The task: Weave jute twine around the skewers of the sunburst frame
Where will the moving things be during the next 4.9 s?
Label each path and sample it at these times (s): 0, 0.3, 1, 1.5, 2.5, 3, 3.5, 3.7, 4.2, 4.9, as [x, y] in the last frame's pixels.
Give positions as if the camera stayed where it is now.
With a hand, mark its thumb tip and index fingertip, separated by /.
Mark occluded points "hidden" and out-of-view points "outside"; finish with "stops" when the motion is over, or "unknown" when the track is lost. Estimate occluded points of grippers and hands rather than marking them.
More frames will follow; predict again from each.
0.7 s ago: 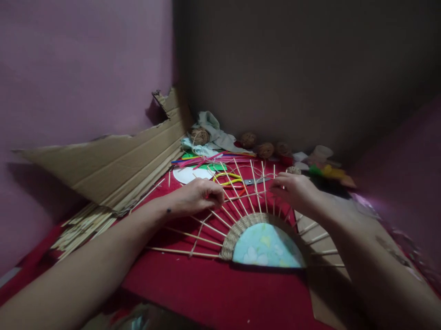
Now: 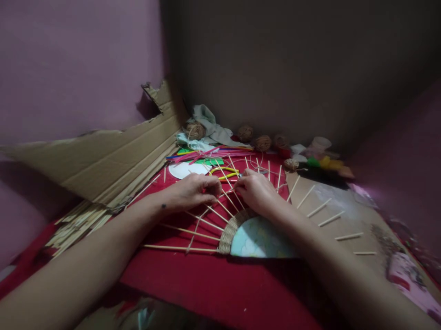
pink hot glue gun: [412, 280] [412, 280] [412, 280] [412, 280] [412, 280] [328, 225] [281, 194] [271, 191] [267, 191] [267, 194]
jute twine strand: [228, 191] [227, 191] [225, 194] [226, 194] [257, 192] [253, 192] [237, 186] [233, 186] stops
left hand: [221, 200]/[217, 200] [220, 201]/[218, 201] [219, 192]/[217, 195] [217, 178]/[211, 176] [237, 188]/[234, 191] [235, 186]/[232, 189] [232, 186]/[228, 187] stops

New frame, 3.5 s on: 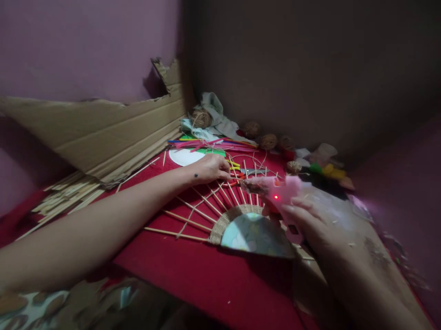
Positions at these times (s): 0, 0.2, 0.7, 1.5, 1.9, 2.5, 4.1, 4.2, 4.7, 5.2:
pink hot glue gun: [281, 194] [272, 190] [269, 190] [269, 193] [269, 193] [270, 194] hidden hidden [409, 296] [409, 296]
jute twine strand: [236, 181] [232, 180] [231, 182] [231, 182] [231, 182] [231, 183] [251, 188] [251, 188] [232, 180] [233, 182]
right hand: [273, 200]/[270, 212] [265, 199]/[261, 211] [261, 199]/[259, 212] [260, 199]/[258, 215] stops

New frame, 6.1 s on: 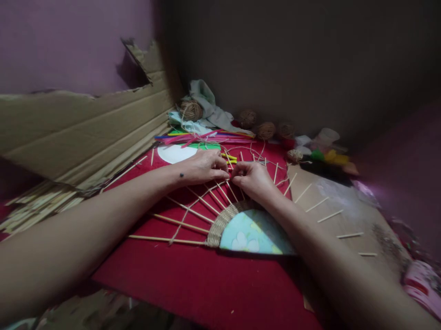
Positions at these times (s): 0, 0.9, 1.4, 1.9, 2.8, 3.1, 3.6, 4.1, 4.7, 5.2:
jute twine strand: [229, 177] [236, 176] [238, 174] [242, 172] [224, 145] [233, 144] [273, 160] [269, 142] [270, 179] [242, 186]
left hand: [228, 176]/[225, 177] [229, 179]/[224, 180] [230, 179]/[224, 180] [229, 179]/[222, 180] [226, 174]/[221, 178] [225, 175]/[225, 172] [226, 174]/[235, 162] [224, 181]/[235, 185] stops
right hand: [236, 179]/[230, 180] [250, 177]/[243, 177] [253, 171]/[249, 171] [255, 170]/[250, 170] [222, 133]/[221, 140] [238, 131]/[235, 139] [303, 173]/[303, 177] [283, 122]/[279, 128] [340, 182]/[319, 171] [250, 184]/[248, 189]

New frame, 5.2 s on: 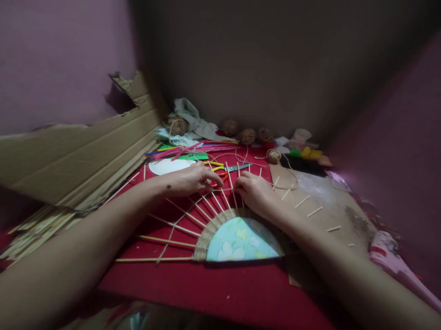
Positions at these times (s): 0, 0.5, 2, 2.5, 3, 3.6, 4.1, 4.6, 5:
pink hot glue gun: [394, 260] [394, 260] [394, 260] [394, 260] [322, 220] [262, 186] [255, 188] [248, 188] [251, 189]
jute twine strand: [229, 189] [230, 189] [235, 186] [248, 182] [247, 182] [235, 185] stops
left hand: [211, 187]/[221, 189] [212, 186]/[221, 188] [230, 188]/[227, 190] [227, 185]/[225, 189] stops
right hand: [236, 186]/[236, 190] [241, 188]/[238, 191] [244, 186]/[238, 187] [289, 186]/[274, 182] unknown

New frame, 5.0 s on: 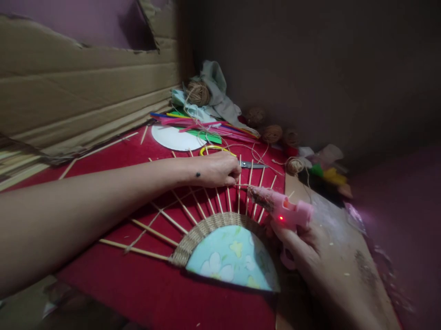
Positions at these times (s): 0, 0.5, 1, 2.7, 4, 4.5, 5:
pink hot glue gun: [287, 213] [285, 213] [317, 222] [311, 226] hidden [398, 292] [398, 292]
jute twine strand: [243, 186] [243, 186] [248, 186] [253, 186] [257, 186] [243, 187] [243, 187]
right hand: [281, 220]/[262, 208] [279, 219]/[259, 205] [297, 229]/[283, 207] [300, 231]/[276, 208] unknown

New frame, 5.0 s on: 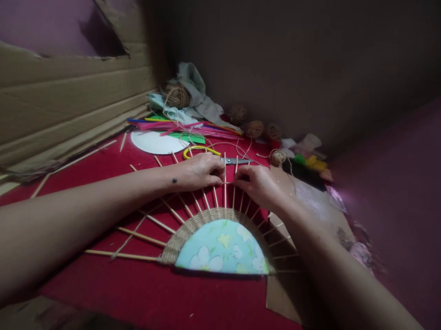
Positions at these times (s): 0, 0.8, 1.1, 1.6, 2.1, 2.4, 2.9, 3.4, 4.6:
jute twine strand: [229, 183] [230, 181] [229, 182] [229, 181] [227, 181] [230, 181] [230, 182] [239, 182] [242, 180]
left hand: [221, 182]/[220, 183] [224, 180]/[226, 183] [221, 180]/[222, 184] [218, 180]/[219, 183] [220, 180]/[221, 184] [221, 180]/[223, 186] [223, 181]/[226, 188] [225, 171]/[228, 171] [230, 180]/[222, 181]
right hand: [236, 182]/[234, 185] [238, 182]/[233, 187] [240, 183]/[235, 187] [239, 182]/[229, 186] [237, 183]/[226, 186] [236, 182]/[225, 184] [237, 182]/[228, 184] [260, 181]/[254, 180] [252, 178]/[248, 180]

